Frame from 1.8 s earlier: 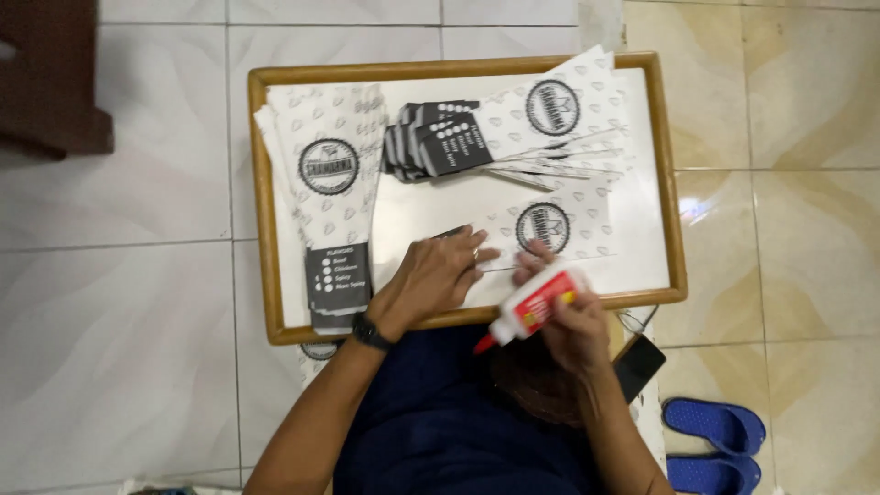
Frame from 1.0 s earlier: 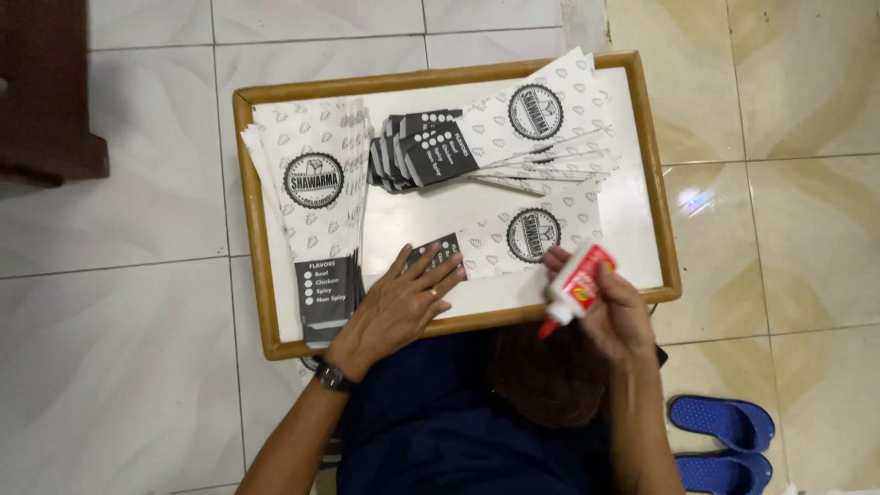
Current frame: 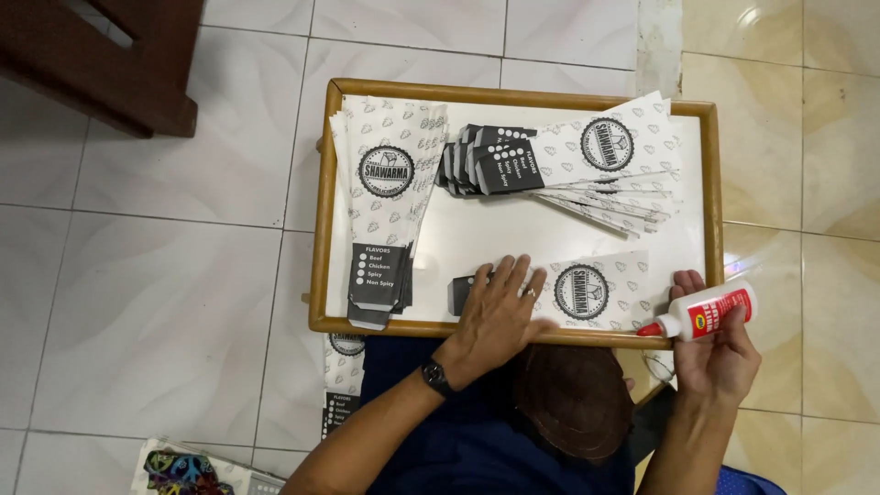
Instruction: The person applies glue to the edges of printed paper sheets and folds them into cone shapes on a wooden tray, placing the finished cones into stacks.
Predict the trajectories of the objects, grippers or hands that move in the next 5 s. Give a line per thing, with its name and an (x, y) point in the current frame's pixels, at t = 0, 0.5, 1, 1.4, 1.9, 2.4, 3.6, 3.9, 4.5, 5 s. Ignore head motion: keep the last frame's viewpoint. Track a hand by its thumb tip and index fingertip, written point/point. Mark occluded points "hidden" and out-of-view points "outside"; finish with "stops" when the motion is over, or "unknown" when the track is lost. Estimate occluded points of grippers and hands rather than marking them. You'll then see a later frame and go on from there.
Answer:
white glue bottle with red cap: (707, 312) (706, 310) (705, 308) (705, 308) (701, 305) (680, 288) (624, 216) (654, 233) (678, 273) (655, 271)
printed shawarma paper wrapper: (557, 293) (554, 280) (534, 259) (517, 247) (390, 197) (381, 206) stops
printed shawarma paper wrapper: (582, 151) (582, 151) (582, 151) (582, 151) (582, 151) (582, 151) (585, 129) (583, 140) (548, 236) (551, 238)
left hand: (555, 330)/(539, 268) (529, 285)/(523, 275) (507, 274)/(498, 253) (489, 265)/(481, 248) (377, 223)/(355, 210) (385, 236)/(344, 212) (537, 188)/(547, 131) (529, 193)/(530, 184) (507, 277)/(498, 265) (501, 250)/(495, 249)
right hand: (741, 303)/(702, 282) (740, 302)/(698, 278) (737, 301)/(701, 278) (737, 302)/(703, 279) (733, 296)/(701, 277) (712, 276)/(698, 263) (652, 208)/(639, 199) (681, 235)/(679, 226) (695, 279)/(719, 272) (653, 273)/(698, 270)

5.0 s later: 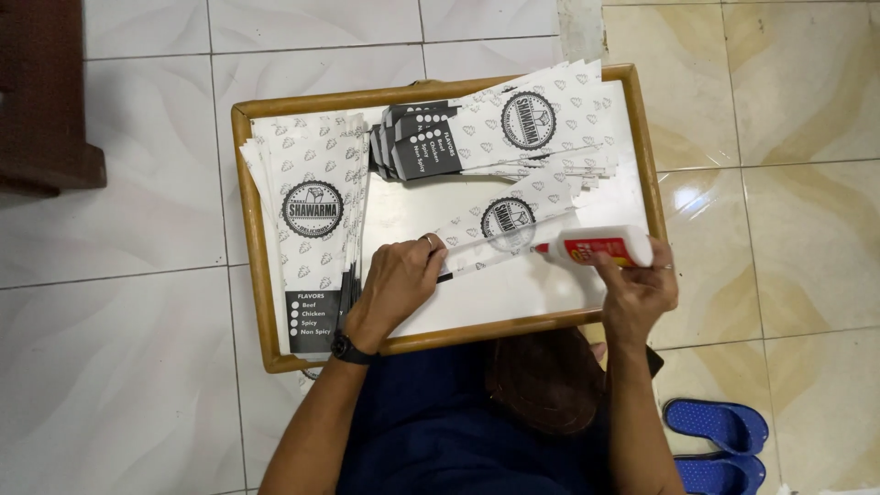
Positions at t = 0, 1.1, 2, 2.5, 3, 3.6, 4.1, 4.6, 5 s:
white glue bottle with red cap: (598, 247) (576, 247) (530, 281) (580, 260) (575, 260) (621, 246) stops
printed shawarma paper wrapper: (490, 235) (485, 237) (481, 234) (486, 231) (489, 233) (495, 281) (498, 286) (347, 199) (245, 198)
left hand: (445, 254)/(440, 254) (433, 240)/(433, 245) (448, 273)/(447, 254) (456, 292)/(460, 274) (432, 312)/(444, 282) (473, 322)/(487, 290) (462, 293)/(452, 255) (293, 245)/(292, 249) (259, 243)/(229, 234)
right hand: (596, 250)/(637, 240) (578, 247)/(610, 237) (543, 271)/(547, 242) (600, 253)/(589, 229) (594, 242)/(574, 226) (646, 234)/(631, 218) (655, 233)/(641, 213) (653, 231)/(637, 213) (649, 228)/(633, 214)

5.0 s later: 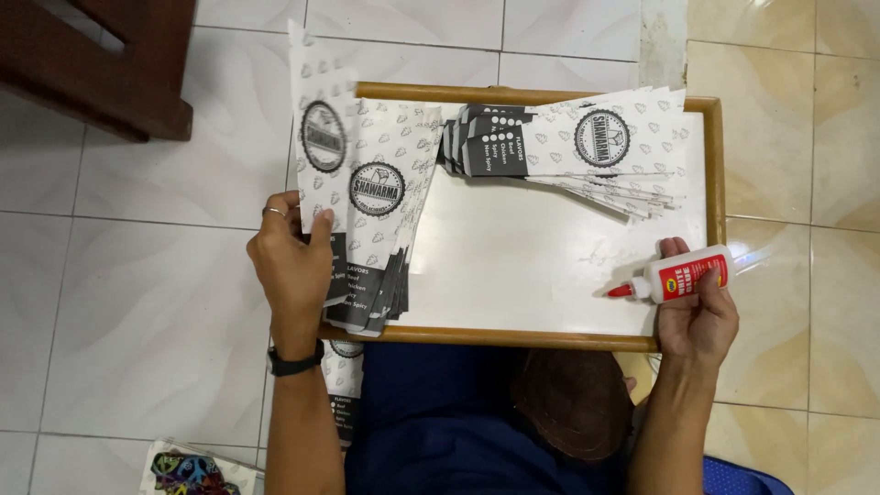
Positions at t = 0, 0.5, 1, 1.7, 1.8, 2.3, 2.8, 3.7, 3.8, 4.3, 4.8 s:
white glue bottle with red cap: (682, 275) (681, 274) (701, 281) (690, 286) (670, 281) (679, 277) (686, 277) (540, 273) (571, 284) (636, 292) (643, 284)
printed shawarma paper wrapper: (323, 168) (368, 192) stops
printed shawarma paper wrapper: (577, 143) (577, 143) (563, 181) (550, 241) stops
left hand: (329, 212)/(304, 199) (411, 215)/(400, 185) (510, 221)/(508, 219) (492, 254)/(489, 256) (491, 250)/(489, 251) (490, 245)/(485, 247) (489, 241)/(486, 244) (491, 254)/(495, 247) (493, 267)/(499, 255) (506, 293)/(512, 272) (483, 310)/(489, 275)
right hand: (713, 265)/(695, 249) (717, 266)/(696, 250) (740, 282)/(710, 257) (693, 289)/(726, 292) (673, 283)/(705, 281) (688, 276)/(716, 283) (686, 275)/(718, 282) (549, 278)/(571, 264) (581, 278)/(593, 265) (662, 288)/(646, 266) (671, 279)/(659, 258)

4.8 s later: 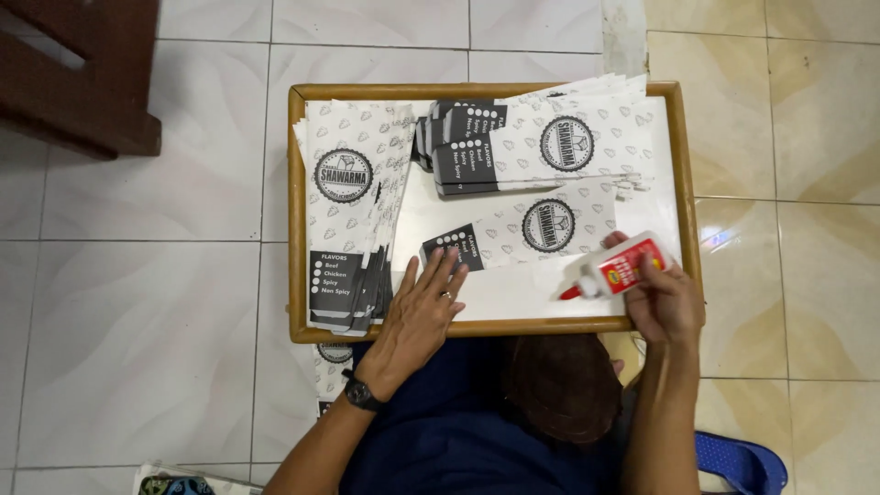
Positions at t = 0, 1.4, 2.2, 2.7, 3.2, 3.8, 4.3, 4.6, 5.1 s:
white glue bottle with red cap: (619, 267) (651, 265) (646, 264) (646, 263) (644, 263) (642, 257) (607, 239) (599, 244) (599, 244)
printed shawarma paper wrapper: (525, 232) (419, 212) (326, 216) (344, 225) (373, 226) (331, 219) (260, 222) (385, 224) (522, 222)
left hand: (465, 303)/(468, 269) (391, 238)/(385, 218) (310, 247)/(300, 243) (333, 249)/(313, 238) (358, 254)/(342, 243) (317, 251)/(303, 241) (260, 261)/(249, 241) (376, 275)/(363, 254) (357, 283)/(295, 248)
right hand: (644, 259)/(632, 241) (677, 249)/(648, 239) (673, 250)/(645, 240) (673, 250)/(646, 239) (670, 251)/(644, 240) (655, 233)/(649, 237) (606, 214)/(633, 207) (484, 266)/(480, 235) (527, 252)/(570, 225)

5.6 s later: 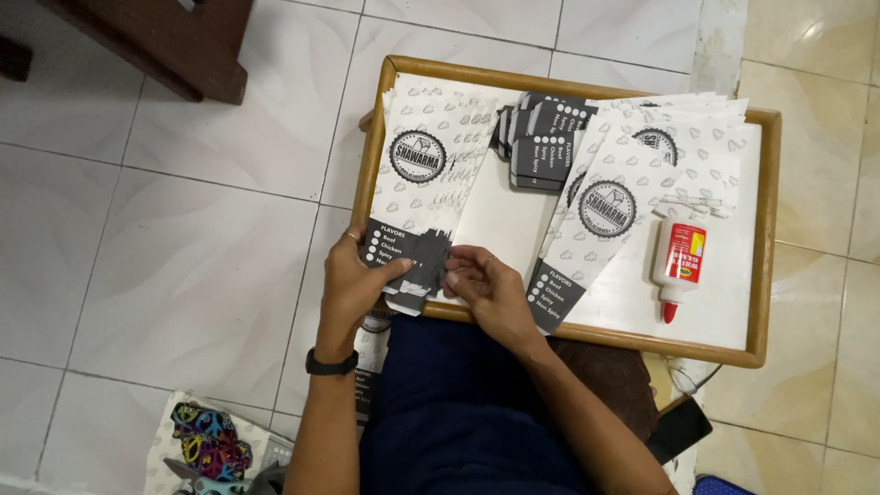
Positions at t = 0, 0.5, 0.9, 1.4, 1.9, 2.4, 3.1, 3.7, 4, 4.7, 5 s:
stack of printed shawarma wrappers: (417, 194) (418, 196) (419, 197) (422, 196) (423, 194) (450, 217) (479, 209) (599, 186) (635, 186) (628, 191) (622, 192)
small stack of printed shawarma wrappers: hidden hidden hidden hidden hidden (415, 106) (415, 106) (437, 188) (439, 192) (400, 160) (434, 185)
left hand: (415, 266)/(378, 230) (418, 254)/(402, 251) (410, 255)/(395, 251) (417, 259)/(403, 266) (412, 252)/(402, 241) (411, 233)/(428, 245) (446, 239)/(439, 210) (419, 206)/(392, 200) (453, 234)/(394, 208) (416, 210)/(398, 188) (479, 216)/(451, 224)
right hand: (449, 282)/(450, 253) (444, 275)/(457, 237) (455, 278)/(465, 232) (446, 279)/(471, 231) (459, 257)/(467, 240) (454, 276)/(464, 236) (492, 249)/(509, 226) (580, 240)/(597, 199) (622, 241)/(642, 200) (617, 249)/(638, 205) (607, 253)/(632, 206)

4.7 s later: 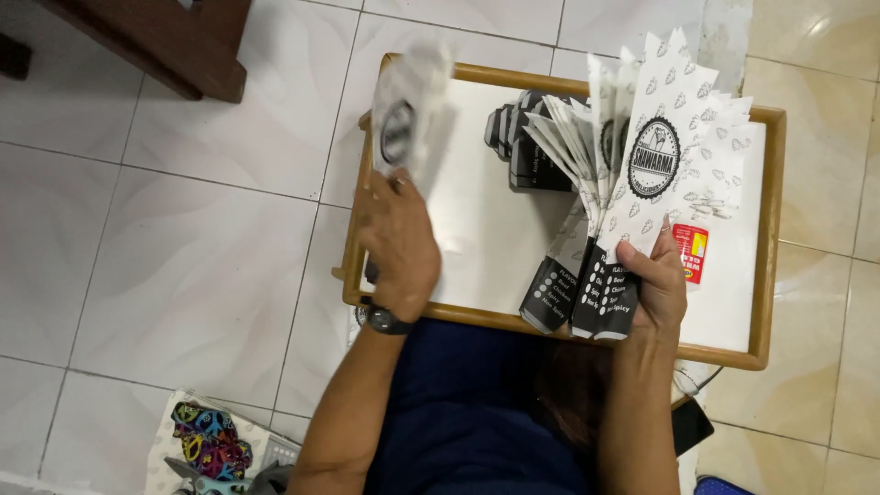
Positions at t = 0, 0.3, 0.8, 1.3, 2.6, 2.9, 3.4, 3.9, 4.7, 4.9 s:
printed shawarma paper wrapper: (571, 254) (571, 254) (571, 254) (617, 231) (603, 228) stops
stack of printed shawarma wrappers: (630, 190) (623, 192) (431, 178) (429, 184) (429, 183) (411, 173) (380, 184) (337, 196) (296, 311) (275, 336)
small stack of printed shawarma wrappers: (399, 158) (434, 184) hidden hidden hidden (441, 188) (432, 184) (420, 182) hidden hidden
left hand: (415, 209)/(397, 187) (479, 215)/(450, 223) (435, 229)/(421, 215) (431, 200)/(428, 163) (421, 211)/(427, 183) (389, 207)/(399, 161) (366, 212)/(368, 167) (340, 216)/(330, 174) (299, 329)/(305, 304) (290, 349)/(289, 334)
right hand: (618, 248)/(640, 204) (608, 253)/(634, 205) (529, 266)/(553, 227) (581, 270)/(644, 240) (586, 268)/(629, 238) (599, 258)/(620, 238) (438, 212)/(477, 197) (401, 232)/(440, 186) (327, 342)/(328, 279) (327, 361)/(311, 313)

